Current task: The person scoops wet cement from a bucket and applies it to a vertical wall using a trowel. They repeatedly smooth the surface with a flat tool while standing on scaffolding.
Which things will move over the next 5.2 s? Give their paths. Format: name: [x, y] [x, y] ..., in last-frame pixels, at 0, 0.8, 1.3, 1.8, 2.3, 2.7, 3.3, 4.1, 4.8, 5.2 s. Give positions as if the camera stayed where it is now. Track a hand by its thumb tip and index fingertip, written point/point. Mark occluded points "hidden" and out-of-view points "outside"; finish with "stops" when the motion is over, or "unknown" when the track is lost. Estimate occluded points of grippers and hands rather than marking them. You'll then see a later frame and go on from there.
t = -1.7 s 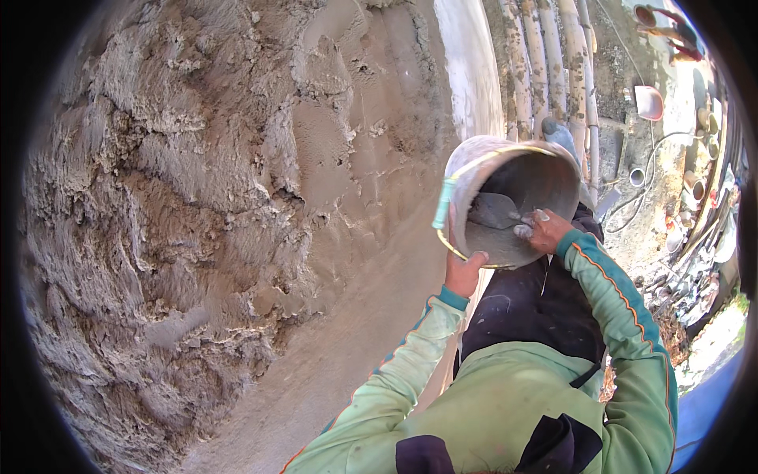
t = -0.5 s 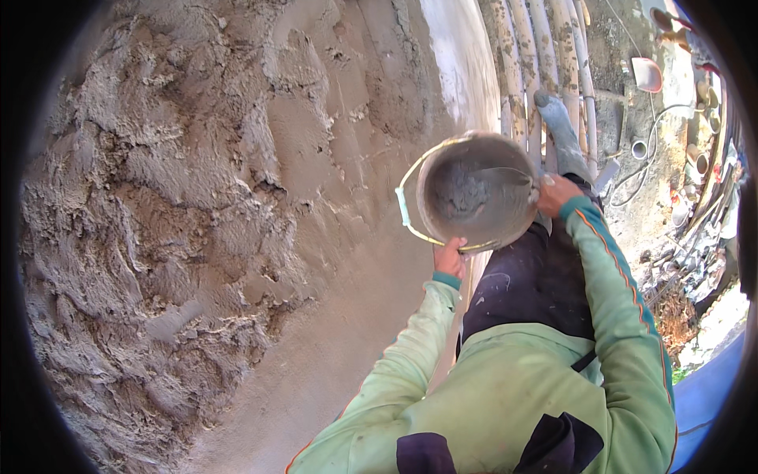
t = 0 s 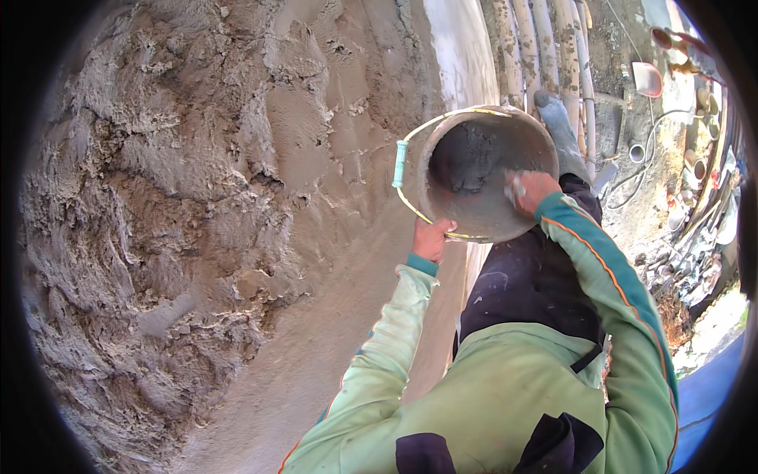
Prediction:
cement-stained bucket with wire handle: [488, 174] [500, 168] [468, 182] [474, 212] [484, 164] [498, 171] [478, 188] [494, 175] [488, 163] [482, 158]
pointed trowel with wooden handle: [493, 175] [495, 183] [542, 107] [460, 118] [498, 176] [507, 177] [558, 105] [501, 142] [487, 173] [499, 131]
left hand: [452, 222]/[450, 216] [463, 219]/[446, 180] [454, 231]/[453, 222] [460, 255]/[459, 250] [463, 207]/[456, 203] [471, 217]/[456, 188] [462, 234]/[459, 227] [469, 223]/[464, 212] [449, 218]/[446, 203] [457, 211]/[452, 200]
right hand: [514, 182]/[520, 178] [517, 202]/[516, 197] [558, 149]/[547, 153] [485, 171]/[485, 150] [518, 175]/[522, 175] [531, 188]/[534, 187] [574, 137]/[564, 138] [530, 173]/[532, 170] [525, 175]/[527, 171] [527, 165]/[528, 146]

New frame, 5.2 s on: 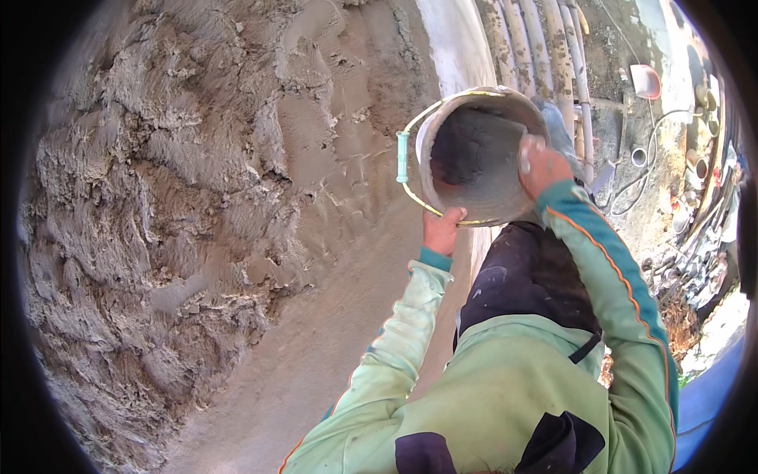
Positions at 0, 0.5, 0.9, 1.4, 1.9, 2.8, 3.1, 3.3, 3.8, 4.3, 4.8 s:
cement-stained bucket with wire handle: [483, 156] [500, 168] [500, 159] [471, 226] [482, 190] [487, 160] [496, 156] [499, 153] [495, 155] [480, 190] [471, 219]
pointed trowel with wooden handle: [500, 133] [516, 179] [495, 180] [601, 39] [509, 174] [500, 171] [507, 159] [512, 156] [502, 175] [532, 97] [466, 68]
left hand: [459, 206]/[455, 196] [472, 221]/[449, 180] [470, 211]/[466, 202] [452, 272]/[449, 261] [462, 234]/[455, 225] [463, 205]/[455, 192] [469, 199]/[459, 183] [461, 202]/[447, 176] [473, 202]/[457, 168] [460, 234]/[457, 225] [454, 261]/[454, 256]
right hand: [527, 164]/[528, 147] [542, 190]/[545, 188] [530, 196]/[529, 209] [579, 68]/[573, 60] [548, 203]/[547, 187] [529, 177]/[529, 172] [528, 172]/[530, 168] [538, 170]/[538, 164] [531, 190]/[529, 182] [560, 136]/[548, 139] [498, 107]/[501, 93]

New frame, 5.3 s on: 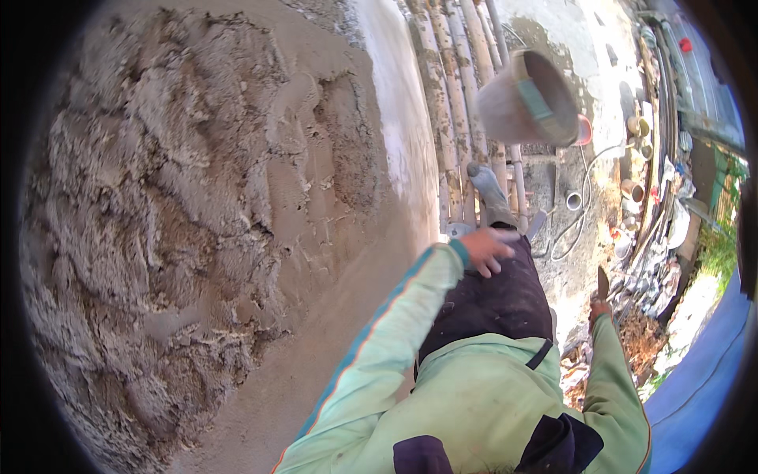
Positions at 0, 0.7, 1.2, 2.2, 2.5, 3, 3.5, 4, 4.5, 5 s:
pointed trowel with wooden handle: [603, 286] [547, 230] [546, 245] [556, 203] [541, 155] [415, 62] [354, 60] [346, 66] [351, 51] [363, 65]
left hand: [507, 244]/[511, 237] [392, 320]/[391, 312] [395, 310]/[394, 300] [413, 264]/[414, 261] [406, 242]/[408, 228] [446, 89]/[466, 91] [376, 71]/[389, 77] [374, 69]/[385, 77] [373, 45]/[387, 51] [371, 51]/[384, 57]
right hand: [596, 311]/[597, 306] [551, 261]/[552, 261] [554, 273]/[555, 270] [557, 239]/[554, 235] [546, 197]/[548, 187] [463, 120]/[458, 89] unknown

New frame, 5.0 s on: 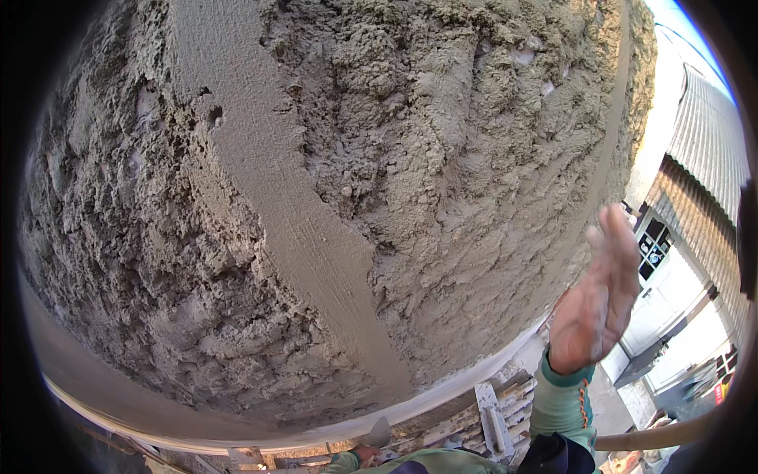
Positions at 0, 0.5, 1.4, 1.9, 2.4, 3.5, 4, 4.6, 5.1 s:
pointed trowel with wooden handle: [378, 435] hidden hidden [341, 449] [360, 457] [370, 459] [354, 458] stops
rectangular plastering float: [494, 421] [494, 421] [494, 421] [494, 421] [494, 421] [520, 415] [423, 444] [430, 459] [443, 447]
left hand: [386, 440]/[387, 445] [388, 403]/[389, 404] [403, 397]/[405, 399] [350, 458]/[351, 463] [360, 472]/outside outside/[364, 470] outside/[346, 473] stops
right hand: [614, 303]/[653, 234] [501, 125]/[521, 87] [473, 434]/[482, 424] outside [464, 462]/[470, 461] [518, 427]/[524, 422] [429, 446]/[429, 445] [434, 467]/[434, 466] [443, 457]/[445, 456]

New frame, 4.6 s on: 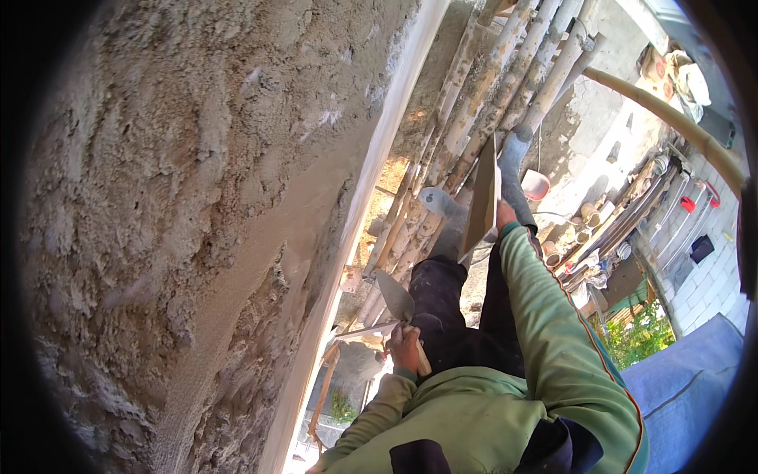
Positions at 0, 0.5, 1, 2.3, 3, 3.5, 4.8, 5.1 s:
pointed trowel with wooden handle: [398, 301] [391, 306] [376, 295] hidden hidden [359, 334] [387, 296] [386, 298]
rectangular plastering float: [482, 199] [483, 166] [515, 137] hidden [259, 159] [381, 195] [357, 169] [308, 226]
left hand: [416, 331]/[408, 324] [414, 331]/[406, 324] [387, 312]/[394, 312] [382, 298]/[383, 289] [398, 341]/[394, 333] [378, 358]/[381, 350] [426, 318]/[408, 314] unknown
right hand: [495, 204]/[494, 200] [495, 180]/[496, 174] [519, 212]/[512, 197] unknown

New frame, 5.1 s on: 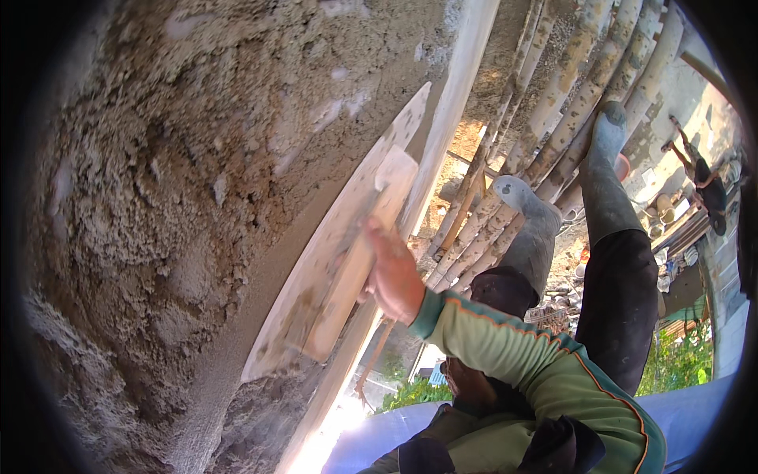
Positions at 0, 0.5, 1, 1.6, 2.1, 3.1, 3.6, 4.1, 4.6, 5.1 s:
pointed trowel with wooden handle: [436, 322] [433, 325] [447, 309] [451, 311] [455, 284] [524, 194] [682, 156] hidden hidden [657, 330]
rectangular plastering float: [341, 243] [440, 133] [532, 170] [667, 72] hidden hidden hidden hidden hidden hidden
right hand: [383, 210]/[363, 220] [458, 115]/[448, 120] [548, 161]/[530, 159] [686, 95]/[697, 88] [633, 246]/[639, 236] [589, 316]/[586, 310] [675, 336]/[672, 325] [690, 338]/[681, 302] [649, 346]/[638, 324] [666, 342]/[681, 315]

